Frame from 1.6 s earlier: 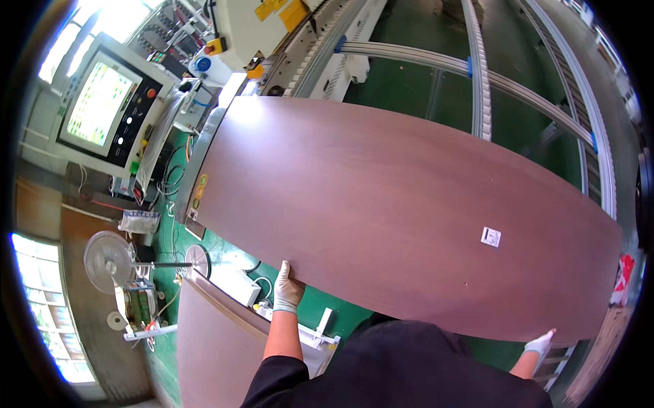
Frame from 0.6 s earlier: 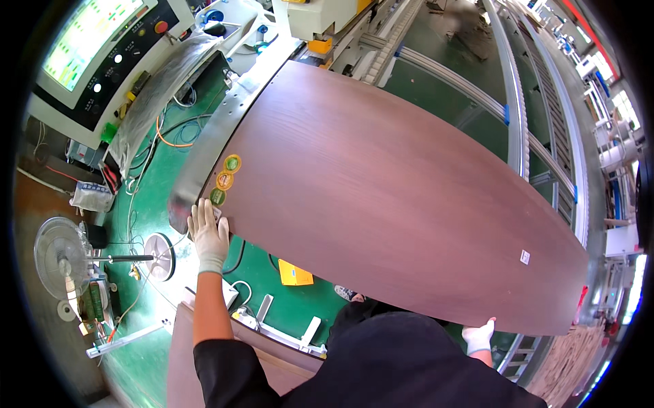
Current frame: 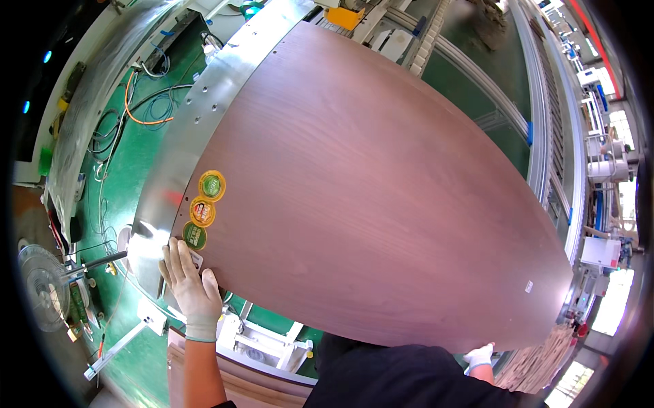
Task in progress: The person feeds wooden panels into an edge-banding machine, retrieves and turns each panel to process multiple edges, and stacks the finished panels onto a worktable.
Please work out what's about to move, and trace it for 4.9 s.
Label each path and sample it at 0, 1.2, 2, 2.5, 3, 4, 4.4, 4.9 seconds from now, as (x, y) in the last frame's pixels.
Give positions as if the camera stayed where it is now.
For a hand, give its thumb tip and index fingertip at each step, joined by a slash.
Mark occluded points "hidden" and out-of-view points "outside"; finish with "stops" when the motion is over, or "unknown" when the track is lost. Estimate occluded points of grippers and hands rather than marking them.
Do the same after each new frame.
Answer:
brown wooden panel: (383, 199) (479, 132) (593, 150) stops
brown wooden panel: (240, 398) (240, 398) (240, 398) (240, 398) (240, 398) outside outside outside
left hand: (205, 272)/(180, 241) (268, 116)/(237, 96) (220, 358)/(210, 340) unknown
right hand: (489, 337)/(480, 326) (518, 240)/(515, 231) (385, 225)/(389, 229) (291, 307)/(295, 309) (330, 352)/(328, 349) (246, 380)/(227, 377) (272, 363)/(256, 355) (277, 344)/(274, 332)

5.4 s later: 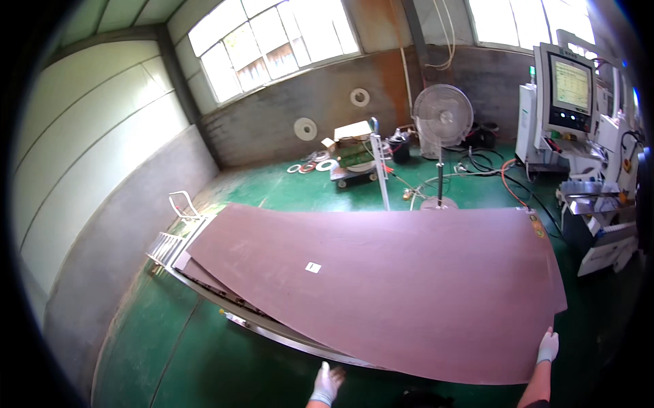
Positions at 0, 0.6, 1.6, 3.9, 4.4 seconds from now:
brown wooden panel: (363, 294) (349, 311) (362, 373) outside outside
left hand: (322, 362)/(336, 365) (275, 335)/(288, 339) (256, 352)/(272, 360) (397, 372)/(397, 382) (470, 371)/(468, 377)
right hand: (551, 328)/(553, 335) outside unknown

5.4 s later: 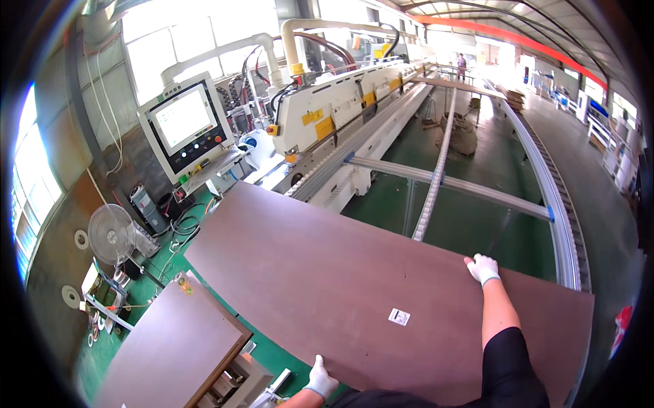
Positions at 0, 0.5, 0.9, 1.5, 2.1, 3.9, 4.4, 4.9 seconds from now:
brown wooden panel: (383, 301) (394, 254) (405, 215) (299, 195) (286, 206) (388, 191) (253, 128) (253, 128)
left hand: (318, 355)/(331, 353) (332, 344)/(342, 343) (348, 326)/(354, 336) (254, 258)/(246, 248) (226, 239)/(222, 228) (261, 200)/(253, 193) (265, 209)/(259, 206) (295, 355)/(305, 363)
right hand: (467, 259)/(476, 260) (465, 247)/(473, 252) (453, 233)/(459, 226) (459, 259)/(465, 252) (422, 340)/(439, 345) (447, 238)/(442, 240) (281, 201)/(280, 204) (274, 222)/(278, 222)

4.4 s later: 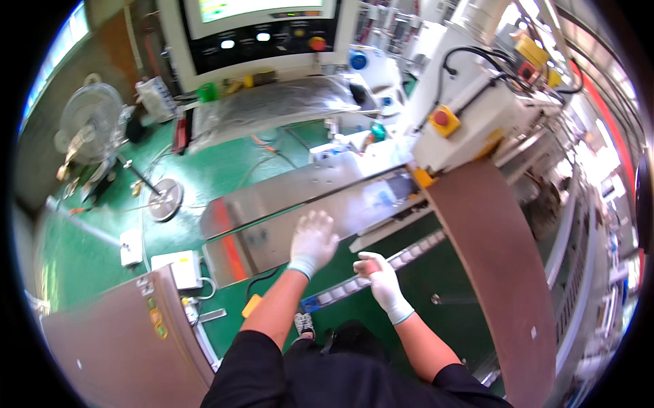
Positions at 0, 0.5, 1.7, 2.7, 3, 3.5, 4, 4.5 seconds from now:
brown wooden panel: (110, 352) (110, 352) (103, 361) (120, 392) (127, 386) (132, 395) (128, 401) outside
left hand: (335, 239)/(327, 220) outside outside outside outside outside unknown
right hand: (371, 266)/(365, 259) (338, 283)/(343, 282) (211, 312)/(232, 303) outside outside outside outside (148, 402)/(158, 402)

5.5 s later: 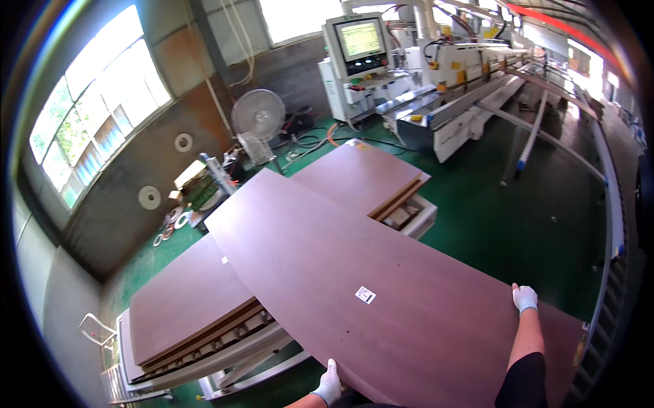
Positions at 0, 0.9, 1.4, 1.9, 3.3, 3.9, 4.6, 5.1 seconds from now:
brown wooden panel: (373, 296) (511, 179) (536, 161) (538, 149) (491, 170) (452, 88) (445, 127) (452, 123)
left hand: (332, 359)/(342, 363) (407, 244)/(414, 248) (459, 220)/(464, 223) (470, 207)/(472, 213) (434, 142)/(431, 140) (387, 133)/(380, 124) (390, 124)/(388, 120) (397, 119)/(395, 116)
right hand: (516, 283)/(518, 293) (587, 233)/(590, 244) (598, 208)/(601, 217) (588, 209)/(591, 218) (581, 220)/(586, 217) (531, 199)/(521, 199) (545, 207)/(536, 219) (546, 192)/(537, 203)

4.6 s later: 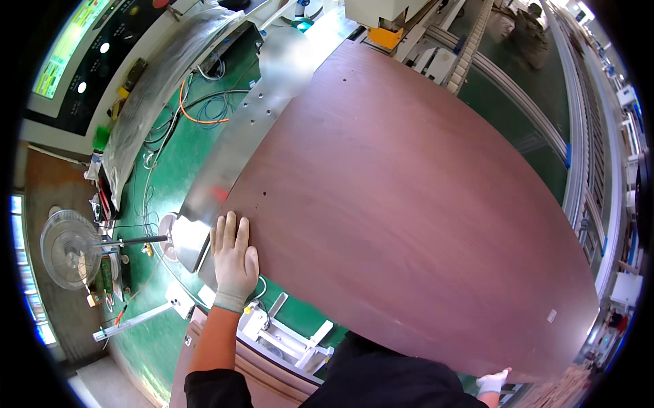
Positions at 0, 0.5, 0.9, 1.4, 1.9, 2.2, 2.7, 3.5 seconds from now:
brown wooden panel: (414, 214) (435, 185) (484, 149) (510, 140) hidden hidden hidden hidden
brown wooden panel: (189, 372) (189, 372) (189, 372) (189, 372) (189, 372) (189, 372) (189, 372) (218, 392)
left hand: (252, 248)/(244, 219) (267, 221)/(259, 191) (300, 166)/(292, 137) (325, 123)/(302, 100) (326, 154)/(308, 138) (315, 275)/(303, 269) (418, 347)/(421, 347) (435, 378)/(437, 371)
right hand: (510, 368)/(499, 358) (524, 352)/(512, 341) (535, 316)/(526, 303) (548, 251)/(544, 241) (382, 164)/(374, 164) (357, 208)/(370, 201) (353, 196)/(359, 191) (266, 367)/(256, 356)

